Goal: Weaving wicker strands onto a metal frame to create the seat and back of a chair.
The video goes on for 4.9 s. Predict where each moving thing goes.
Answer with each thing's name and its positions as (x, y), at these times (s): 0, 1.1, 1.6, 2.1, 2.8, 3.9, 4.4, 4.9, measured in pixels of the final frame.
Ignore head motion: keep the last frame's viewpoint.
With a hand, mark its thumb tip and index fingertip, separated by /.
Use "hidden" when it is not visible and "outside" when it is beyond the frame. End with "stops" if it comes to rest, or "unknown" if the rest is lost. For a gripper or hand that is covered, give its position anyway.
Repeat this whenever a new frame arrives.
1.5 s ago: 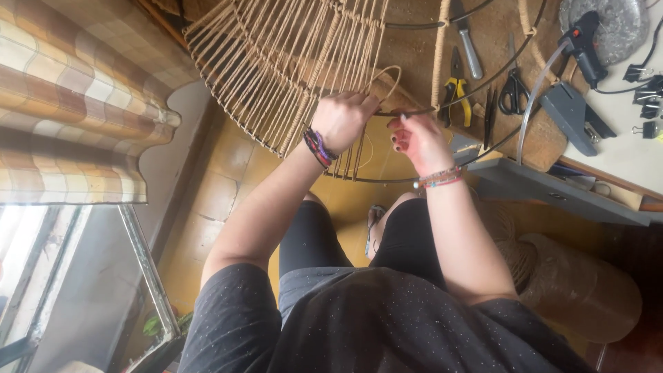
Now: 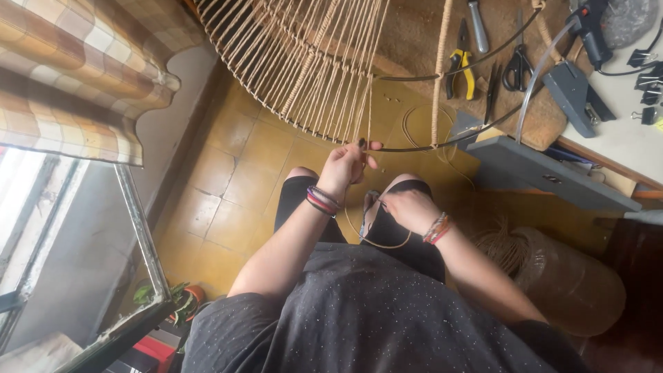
loose tan wicker strand: (378, 246) (418, 136) (394, 27) outside (448, 74) outside outside outside
left hand: (362, 143)/(376, 145) (407, 109)/(390, 89) (389, 42)/(392, 45) outside (373, 55)/(366, 51) (420, 35)/(405, 11) outside outside
right hand: (389, 199)/(388, 203) (398, 56)/(396, 71) (399, 9)/(394, 11) outside outside outside outside outside

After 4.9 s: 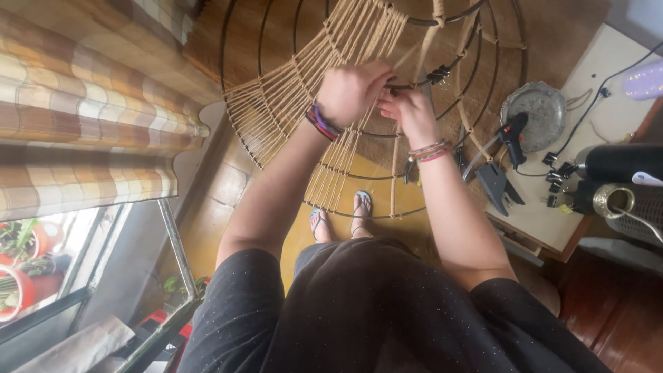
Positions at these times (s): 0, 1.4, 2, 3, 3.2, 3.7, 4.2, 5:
loose tan wicker strand: (404, 58) (358, 224) (350, 151) (394, 219) (381, 260) (373, 244) (353, 180) (399, 226)
left hand: (387, 69)/(384, 80) (354, 177)/(362, 151) (380, 157)/(378, 137) (347, 180)/(356, 180) (350, 184)/(357, 185) (352, 184)/(357, 183) (370, 168)/(378, 171) (350, 184)/(357, 183)
right hand: (390, 94)/(378, 94) (368, 224)/(370, 228) (372, 134)/(371, 128) (429, 184)/(418, 178) (405, 205)/(394, 200) (384, 218)/(380, 229) (355, 174)/(357, 177) (430, 211)/(422, 209)

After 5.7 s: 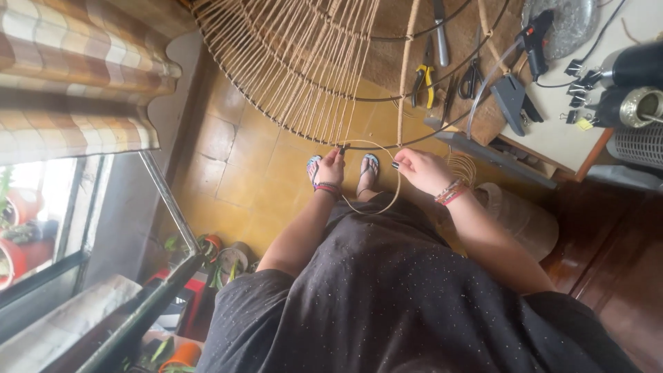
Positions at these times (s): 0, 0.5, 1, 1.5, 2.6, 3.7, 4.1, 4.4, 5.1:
loose tan wicker strand: (375, 212) (395, 210) (392, 205) (396, 213) (353, 160) (362, 118) (389, 68) (393, 57) (360, 144)
left hand: (343, 153)/(345, 154) (341, 159)/(346, 161) (334, 159)/(343, 158) (340, 155)/(348, 151) (354, 161)/(357, 152) (358, 139)/(359, 141) (382, 94)/(380, 94) (376, 101)/(373, 106) (358, 159)/(355, 151)
right hand: (400, 165)/(398, 160) (357, 102)/(354, 97) (350, 100)/(352, 100) (367, 105)/(356, 93) (366, 140)/(361, 141) (367, 109)/(366, 103) (370, 111)/(369, 109) (388, 95)/(378, 112) (386, 100)/(378, 118)

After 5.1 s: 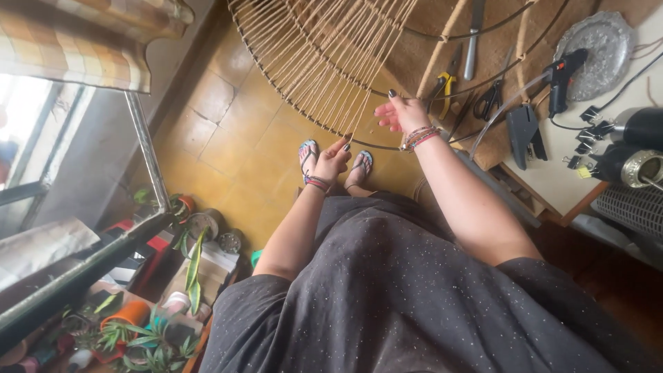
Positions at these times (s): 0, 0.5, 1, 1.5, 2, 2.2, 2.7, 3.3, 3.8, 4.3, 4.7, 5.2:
loose tan wicker strand: (354, 133) (353, 134) (356, 136) (356, 144) (353, 144) (351, 141) (374, 96) (380, 82) (369, 104) (375, 90) (372, 90) (383, 76)
left hand: (348, 148)/(348, 138) (348, 142)/(350, 137) (349, 142)/(353, 141) (361, 149)/(359, 144) (348, 142)/(356, 147) (358, 137)/(359, 144) (369, 112)/(368, 111) (380, 86)/(382, 88) (366, 118)/(367, 117) (384, 99)/(387, 100) (398, 110)/(400, 113) (387, 79)/(389, 68)
right hand: (392, 90)/(379, 108) (393, 89)/(379, 106) (373, 125)/(368, 131) (367, 123)/(367, 125) (367, 144)/(360, 142) (352, 142)/(352, 148) (372, 98)/(370, 97) (382, 98)/(380, 85) (380, 97)/(373, 95) (379, 92)/(374, 91) (374, 88)/(373, 88) (382, 88)/(379, 90)

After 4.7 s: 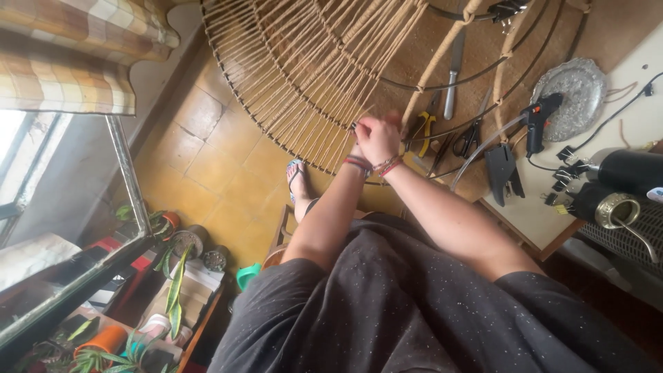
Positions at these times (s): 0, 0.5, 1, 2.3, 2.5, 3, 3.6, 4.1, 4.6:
loose tan wicker strand: (355, 125) (365, 114) (373, 123) (372, 119) (368, 121) (364, 118) (366, 118) (377, 124) (379, 112)
black binder clip: hidden hidden hidden (479, 91) (418, 147) (361, 133) (366, 124) stops
left hand: (380, 147)/(383, 149) (369, 119)/(370, 108) (376, 119)/(375, 118) (378, 107)/(369, 116) (376, 108)/(364, 115) (373, 107)/(365, 113) (376, 112)/(367, 113) (385, 117)/(385, 115) (378, 117)/(385, 111)
right hand: (357, 124)/(356, 123) (365, 124)/(362, 126) (409, 155)/(410, 139) (482, 98)/(480, 87) (420, 151)/(418, 136) (359, 137)/(363, 132) (362, 130)/(364, 123) (427, 167)/(429, 159) (437, 140)/(445, 133)

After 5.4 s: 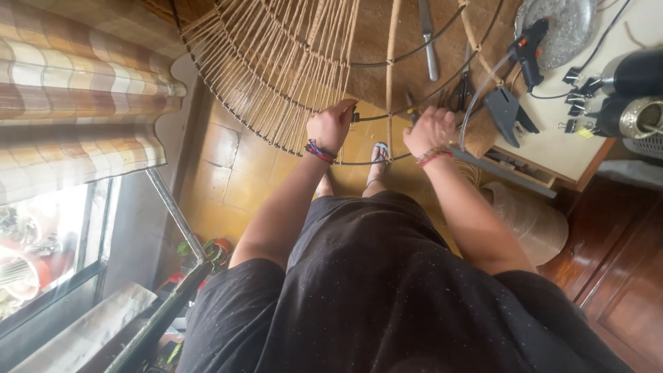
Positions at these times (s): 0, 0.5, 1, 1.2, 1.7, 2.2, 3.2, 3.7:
yellow-handled pliers: (414, 112) (434, 125) (379, 109) (376, 107) (375, 105) (378, 105) (497, 134) (555, 121)
left hand: (352, 110)/(356, 103) (345, 108)/(349, 105) (347, 112)/(350, 110) (347, 111)/(350, 110) (348, 109)/(351, 109) (349, 107)/(352, 109) (415, 91)/(422, 87) (512, 112)/(526, 106)
right hand: (410, 132)/(432, 111) (448, 139)/(448, 120) (396, 113)/(394, 102) (392, 106)/(390, 100) (391, 103)/(391, 97) (396, 106)/(395, 98) (492, 149)/(500, 142) (554, 131)/(570, 126)

